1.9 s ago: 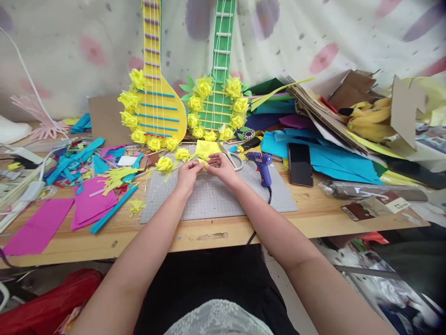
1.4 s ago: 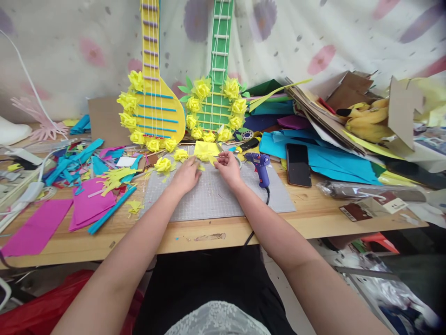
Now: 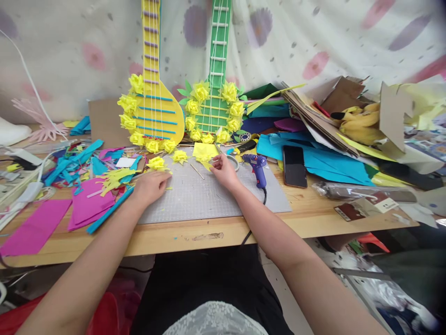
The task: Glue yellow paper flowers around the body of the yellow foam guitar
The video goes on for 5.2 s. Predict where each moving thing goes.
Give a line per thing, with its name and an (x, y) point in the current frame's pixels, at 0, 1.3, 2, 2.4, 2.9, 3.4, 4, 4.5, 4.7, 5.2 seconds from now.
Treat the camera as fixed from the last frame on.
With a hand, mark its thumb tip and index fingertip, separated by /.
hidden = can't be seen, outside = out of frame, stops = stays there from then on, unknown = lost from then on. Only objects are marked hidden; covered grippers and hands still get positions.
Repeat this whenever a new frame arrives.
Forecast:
blue hot glue gun: (258, 166) (258, 166) (258, 166) (256, 164) (262, 154) (221, 157) (218, 164) stops
yellow paper offcut: (167, 188) (147, 195) stops
left hand: (168, 179)/(174, 176) (194, 170)/(196, 164) (194, 168)/(195, 169) (190, 164)/(191, 165) (188, 164)/(188, 163) stops
right hand: (211, 168)/(214, 161) (203, 174)/(204, 170) (223, 148)/(222, 150) (255, 160)/(257, 153) (248, 159)/(251, 163) (211, 163)/(215, 165) (210, 169)/(213, 166) stops

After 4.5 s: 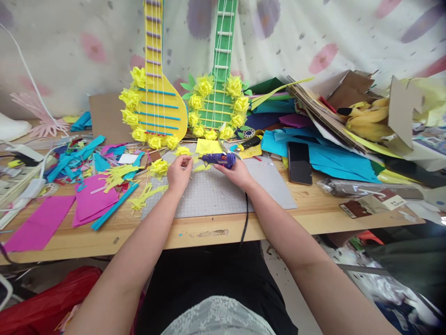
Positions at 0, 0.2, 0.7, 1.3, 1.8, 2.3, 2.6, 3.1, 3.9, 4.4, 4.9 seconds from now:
blue hot glue gun: (223, 160) (223, 159) (225, 159) (231, 154) (247, 146) stops
left hand: (191, 161)/(191, 160) (192, 161)/(192, 160) (191, 161)/(191, 160) (190, 160)/(187, 157) (194, 162)/(191, 157) (200, 152)/(197, 152) (201, 153)/(197, 152) (199, 153)/(191, 153) (198, 155)/(194, 149) (200, 154)/(204, 141) (206, 155)/(206, 145)
right hand: (214, 166)/(216, 162) (213, 165)/(216, 161) (215, 164)/(216, 161) (221, 159)/(223, 157) (234, 150)/(237, 156) (234, 150)/(236, 153) (232, 152)/(235, 156) stops

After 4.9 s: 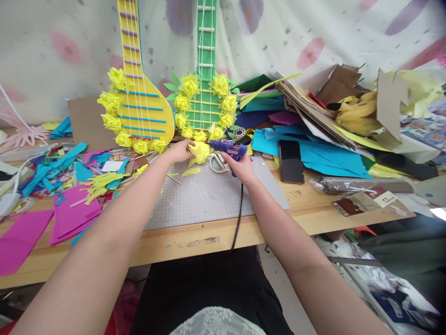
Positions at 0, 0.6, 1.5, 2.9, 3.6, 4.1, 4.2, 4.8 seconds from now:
blue hot glue gun: (233, 149) (232, 149) (234, 149) (218, 162) stops
left hand: (196, 158)/(195, 148) (197, 155)/(195, 149) (192, 174)/(187, 170) (186, 166)/(184, 167) (188, 168)/(187, 169) stops
right hand: (221, 153)/(223, 160) (221, 154)/(223, 160) (223, 153)/(225, 158) (210, 169)/(212, 166) stops

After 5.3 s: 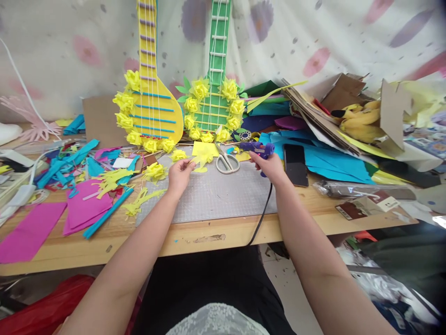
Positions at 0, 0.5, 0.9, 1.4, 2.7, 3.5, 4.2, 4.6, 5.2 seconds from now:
blue hot glue gun: (261, 150) (260, 159) (260, 163) stops
yellow paper petal: (197, 160) (197, 160) (196, 159) (207, 154) (219, 146) (214, 156) (206, 159) stops
left hand: (195, 163)/(194, 162) (196, 161)/(194, 160) (196, 156)/(193, 157) (206, 159)/(208, 157) (201, 154)/(200, 155) (191, 155)/(188, 158) (195, 159)/(189, 156) stops
right hand: (248, 154)/(250, 161) (249, 162)/(255, 164) (256, 153)/(269, 144) (211, 154)/(208, 155) (219, 148)/(223, 151) (215, 158)/(217, 158) (209, 160)/(209, 156) (208, 161)/(207, 157) (205, 161)/(208, 157)

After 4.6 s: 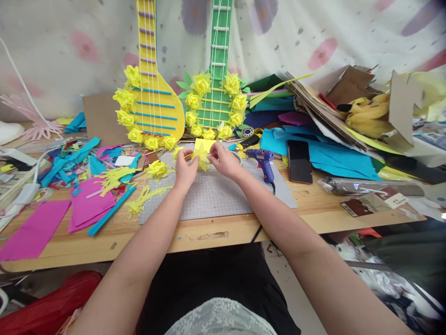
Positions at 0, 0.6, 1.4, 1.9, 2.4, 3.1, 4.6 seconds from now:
blue hot glue gun: (263, 159) (263, 159) (263, 159) (263, 159) (263, 159) (263, 158) (236, 151)
left hand: (197, 157)/(191, 153) (199, 157)/(192, 153) (197, 157)/(191, 153) (199, 150)/(194, 144) (202, 165)/(200, 166) (200, 169)/(197, 169) (191, 156)/(190, 164)
right hand: (210, 158)/(209, 153) (207, 158)/(210, 153) (206, 154)/(212, 151) (223, 154)/(227, 153) (278, 130)/(278, 137) (252, 162)/(257, 162) (223, 152)/(224, 156)

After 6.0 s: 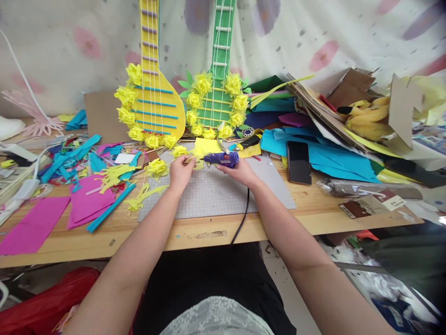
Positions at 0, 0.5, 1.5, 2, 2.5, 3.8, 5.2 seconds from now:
blue hot glue gun: (226, 160) (225, 159) (224, 160) (229, 157) (267, 153) (261, 159) (261, 159)
yellow paper petal: (199, 165) (200, 164) (199, 163) (199, 160) (198, 160) (194, 156) (205, 144)
left hand: (195, 158)/(194, 159) (196, 159)/(195, 159) (196, 158)/(198, 158) (196, 158)/(198, 158) (195, 157)/(195, 156) (193, 155)/(194, 153) (194, 159)/(197, 147)
right hand: (216, 167)/(218, 164) (215, 166)/(218, 163) (214, 166)/(216, 162) (219, 163)/(222, 158) (255, 155)/(256, 161) (195, 159)/(193, 156) (206, 147)/(211, 142)

